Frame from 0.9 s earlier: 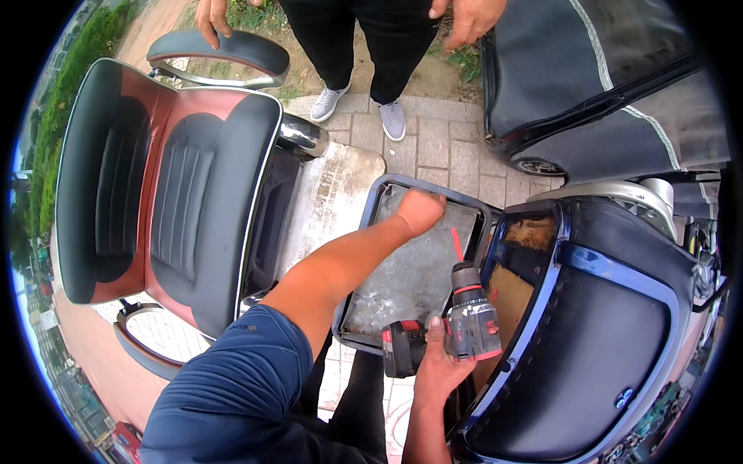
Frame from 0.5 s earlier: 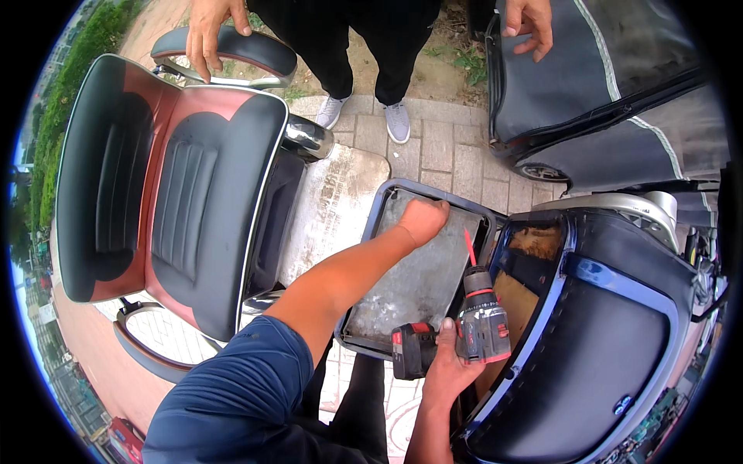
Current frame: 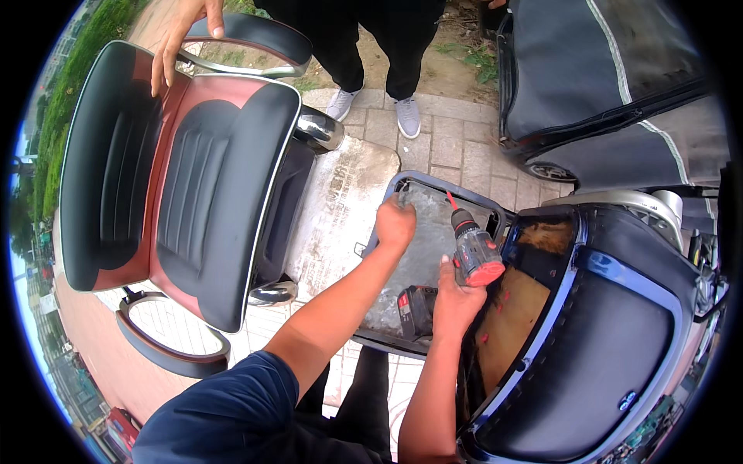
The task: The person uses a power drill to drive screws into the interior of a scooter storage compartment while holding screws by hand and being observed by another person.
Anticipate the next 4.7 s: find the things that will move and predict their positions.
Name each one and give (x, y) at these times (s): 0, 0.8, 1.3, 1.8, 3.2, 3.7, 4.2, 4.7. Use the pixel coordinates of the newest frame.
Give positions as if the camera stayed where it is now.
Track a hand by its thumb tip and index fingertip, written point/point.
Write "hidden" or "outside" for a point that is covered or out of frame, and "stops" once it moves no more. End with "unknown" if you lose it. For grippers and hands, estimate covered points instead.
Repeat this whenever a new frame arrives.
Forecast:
red and black cordless drill: (474, 255) (456, 176) (457, 173) (451, 132) (445, 145) (433, 266) (466, 279) (529, 449)
grey metal cover plate: (420, 261) (404, 265) (407, 266) (406, 264) (424, 320) (385, 377) (373, 368) (361, 346)
left hand: (410, 207)/(396, 195) (414, 210)/(406, 197) (416, 212)/(408, 209) (414, 214)/(406, 208) (394, 303)/(381, 314) (393, 373)/(376, 380) (413, 377)/(391, 353) (389, 291)/(377, 283)
right hand: (450, 260)/(456, 263) (451, 205)/(465, 204) (453, 208)/(467, 211) (464, 159)/(481, 154) (459, 177)/(487, 166) (453, 301)/(477, 286) (462, 315)/(488, 302) (471, 454)/(498, 442)

